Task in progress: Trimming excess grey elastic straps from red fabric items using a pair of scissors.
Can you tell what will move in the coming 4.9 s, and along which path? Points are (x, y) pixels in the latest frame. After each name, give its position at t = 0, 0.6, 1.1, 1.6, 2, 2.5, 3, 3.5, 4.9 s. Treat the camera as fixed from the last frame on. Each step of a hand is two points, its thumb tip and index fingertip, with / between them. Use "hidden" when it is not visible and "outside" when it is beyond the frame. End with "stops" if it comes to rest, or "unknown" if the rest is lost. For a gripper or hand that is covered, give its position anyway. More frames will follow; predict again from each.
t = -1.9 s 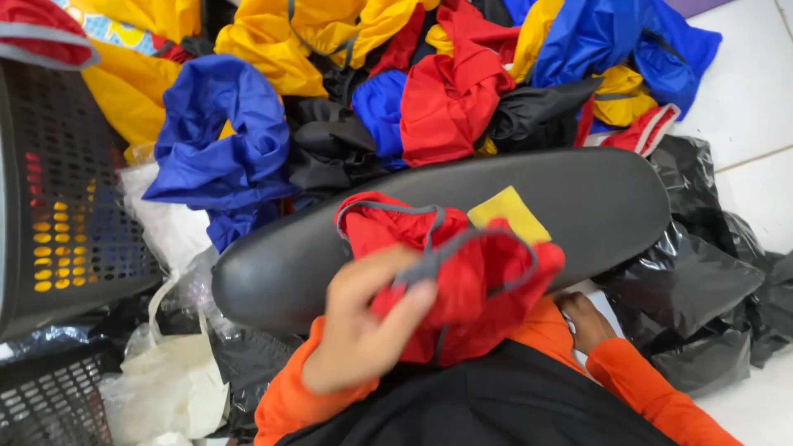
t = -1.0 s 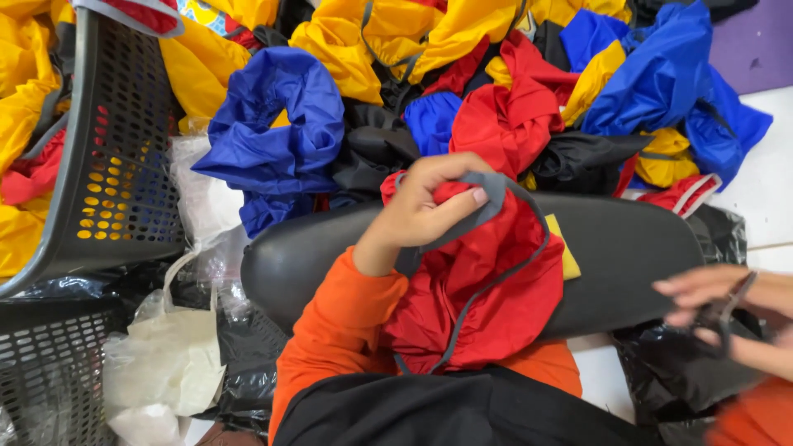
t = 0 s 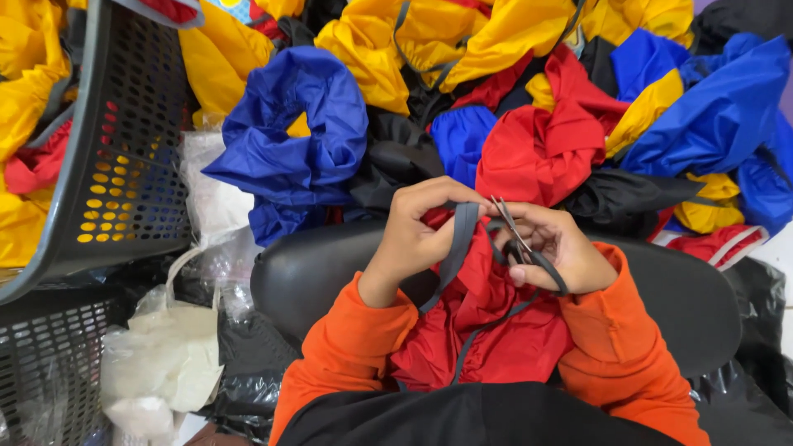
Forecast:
red fabric cover with grey elastic trim: (483, 310) (492, 305) (491, 304) (480, 305) (472, 308) (465, 309) (466, 307) stops
black-handled scissors: (520, 245) (583, 246) (576, 258) (553, 292) (546, 288) (539, 292) (534, 292) (540, 294) (546, 287)
left hand: (489, 209)/(492, 205) (479, 211)/(483, 205) (477, 206)/(479, 216) (474, 209)/(474, 216) (482, 234)/(485, 234) (483, 248)/(489, 248) (488, 244)/(493, 247) (487, 241)/(492, 250) (507, 240)/(507, 248)
right hand: (506, 267)/(487, 208) (549, 256)/(555, 201) (546, 266)/(557, 234) (555, 314)/(539, 273) (566, 314)/(534, 297) (561, 318)/(533, 298) (550, 321)/(533, 299) (553, 328)/(537, 301) (565, 318)/(545, 295)

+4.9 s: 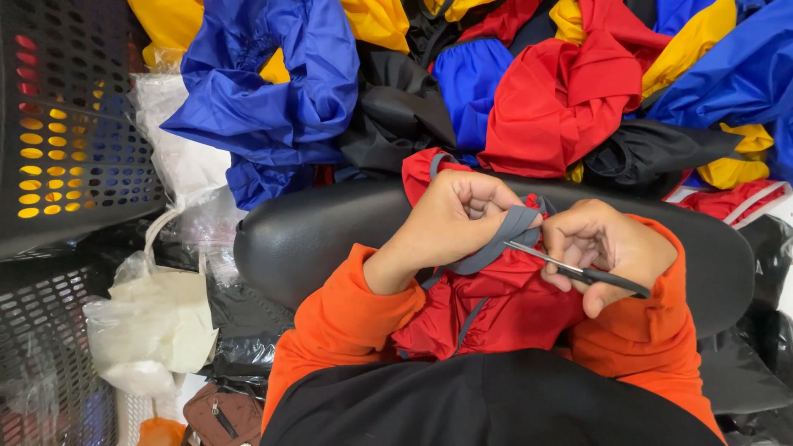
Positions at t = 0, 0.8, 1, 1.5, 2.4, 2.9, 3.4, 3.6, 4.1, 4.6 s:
red fabric cover with grey elastic trim: (486, 291) (493, 296) (493, 296) (501, 288) (533, 269) (715, 392) (557, 267) (544, 264) (521, 258) (527, 258)
black-handled scissors: (572, 270) (572, 272) (567, 274) (618, 232) (670, 169) outside (696, 191) (712, 180) (610, 204) (634, 200)
left hand: (531, 217)/(530, 225) (528, 220)/(528, 229) (525, 221)/(526, 230) (516, 219)/(515, 227) (512, 232)/(506, 229) (553, 344)/(639, 326) (555, 202)/(551, 198) (532, 184)/(519, 201) (510, 161)/(501, 177) (535, 227)/(540, 208)
right hand: (597, 311)/(569, 276) (588, 315)/(573, 278) (577, 318)/(571, 281) (583, 272)/(609, 222) (671, 184)/(681, 157) outside (624, 216)/(649, 201) (636, 200)/(660, 189) (569, 224)/(586, 202) (586, 216)/(598, 208)

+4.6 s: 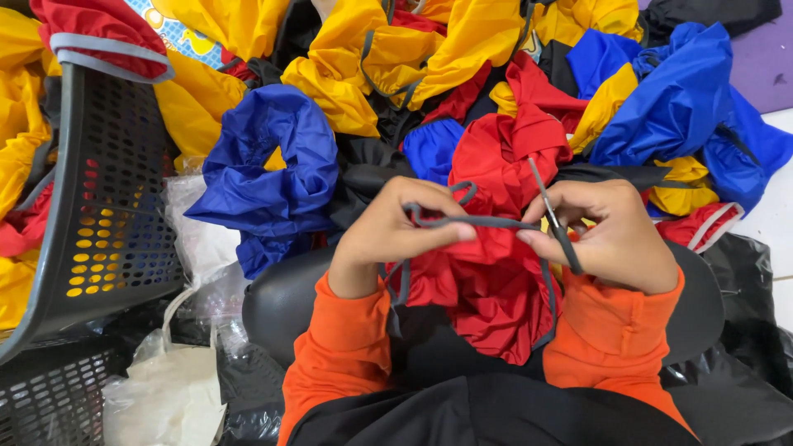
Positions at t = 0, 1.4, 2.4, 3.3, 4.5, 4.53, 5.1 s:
red fabric cover with grey elastic trim: (477, 275) (479, 250) (468, 252) (455, 231) (421, 245) (420, 243) (474, 274)
black-handled scissors: (553, 219) (642, 209) (552, 209) (599, 227) (507, 213) (514, 214) (655, 256)
left hand: (472, 245)/(476, 231) (352, 168)/(373, 172) (456, 208)/(422, 232) (411, 175)/(385, 172) (449, 205)/(448, 200) (444, 205)/(444, 201) (341, 239)/(352, 240)
right hand: (521, 237)/(529, 229) (620, 238)/(621, 241) (534, 226)/(528, 213) (566, 253)/(565, 248) (485, 232)/(496, 218) (493, 234)/(503, 223) (604, 289)/(599, 220)

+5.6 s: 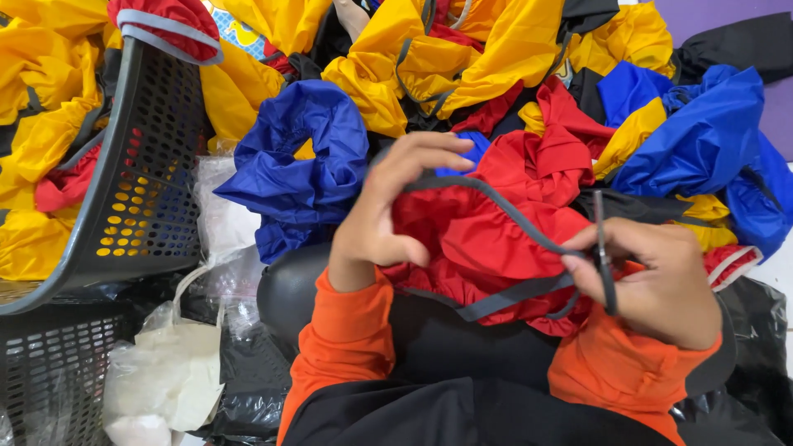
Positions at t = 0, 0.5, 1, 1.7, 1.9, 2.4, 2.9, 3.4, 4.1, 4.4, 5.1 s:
red fabric cover with grey elastic trim: (489, 254) (489, 249) (481, 243) (466, 230) (466, 228) (467, 226) stops
black-handled scissors: (603, 254) (629, 235) (629, 230) (575, 244) (569, 245) (582, 281) (561, 270) (559, 266) (562, 271) (560, 271) (583, 276)
left hand: (432, 267)/(470, 177) (479, 245)/(477, 220) (474, 210)/(469, 206) (504, 278)/(518, 224) (529, 282)/(521, 220) (493, 212)/(508, 229) (511, 232)/(508, 232) (510, 228)/(501, 230) (506, 226)/(502, 230) (508, 230)/(516, 226) (509, 232)/(505, 229)
right hand: (569, 259)/(572, 251) (588, 241)/(585, 239) (566, 249)/(592, 217) (547, 221)/(559, 224) (549, 217)/(564, 217) (538, 336)/(576, 263) (526, 309)/(564, 267) (526, 298)/(560, 265) (530, 313)/(562, 269) (529, 316)/(561, 273) (542, 317)/(579, 268)

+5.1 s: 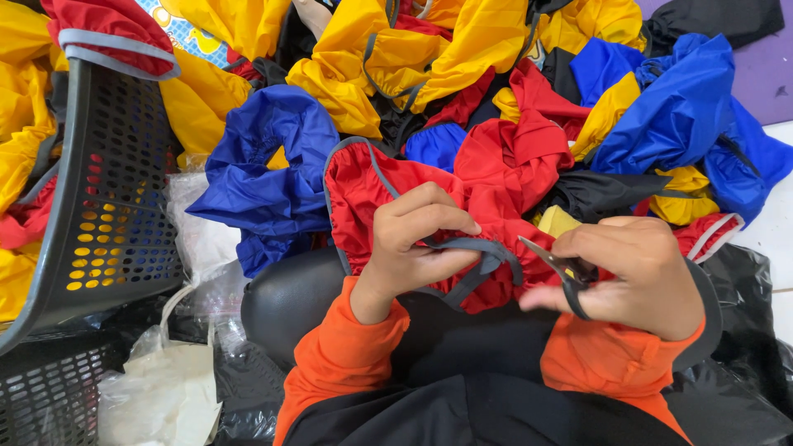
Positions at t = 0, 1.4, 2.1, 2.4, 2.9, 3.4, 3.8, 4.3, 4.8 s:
black-handled scissors: (560, 269) (541, 263) (541, 263) (565, 262) (518, 234) (585, 237) (568, 269) (529, 259) (524, 261)
left hand: (481, 231)/(476, 230) (487, 233)/(481, 229) (488, 233)/(479, 232) (490, 237)/(477, 231) (452, 223)/(452, 216) (488, 223)/(486, 213) (469, 211)/(464, 211) (475, 231)/(475, 227) (472, 245)/(485, 244)
right hand: (523, 313)/(556, 261) (513, 297)/(541, 263) (511, 303)/(542, 265) (518, 301)/(557, 260) (510, 236)/(518, 223) (571, 228)/(580, 221) (513, 285)/(560, 252) (499, 266)/(536, 245) (493, 273)/(527, 245)

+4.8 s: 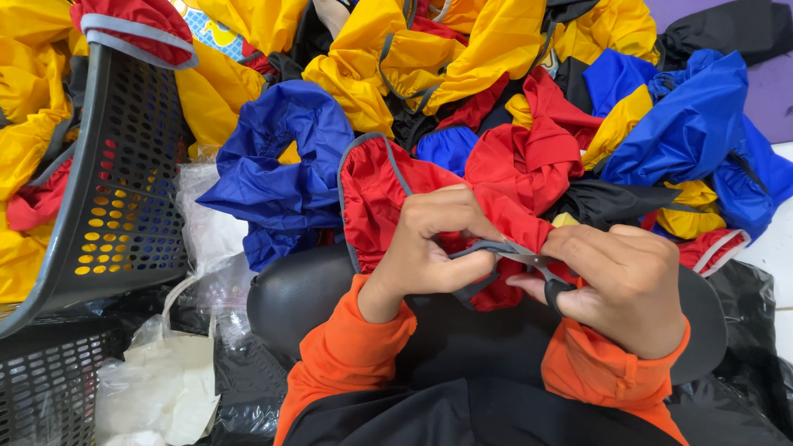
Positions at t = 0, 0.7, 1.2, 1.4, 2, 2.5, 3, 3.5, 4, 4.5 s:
red fabric cover with grey elastic trim: (452, 229) (454, 231) (455, 231) (455, 232) (456, 232) (450, 229) (500, 228) (526, 317) (527, 283) (545, 271)
black-handled scissors: (539, 264) (532, 263) (529, 268) (529, 267) (570, 265) (551, 247) (649, 202) (683, 264) (674, 210) (734, 173)
left hand: (490, 246)/(504, 245) (492, 247)/(503, 251) (494, 252)/(510, 253) (494, 253)/(512, 254) (492, 247)/(501, 249) (483, 226)/(477, 232) (461, 228)/(451, 222) (426, 232)/(418, 236) (421, 195)/(420, 208) (440, 210)/(447, 223)
right hand: (507, 275)/(543, 249) (505, 284)/(532, 251) (495, 307)/(540, 270) (497, 296)/(539, 269) (515, 295)/(563, 250) (502, 280)/(553, 241) (618, 208)/(643, 179) (636, 293)/(641, 287) (659, 232)/(655, 237) (703, 203)/(708, 214)

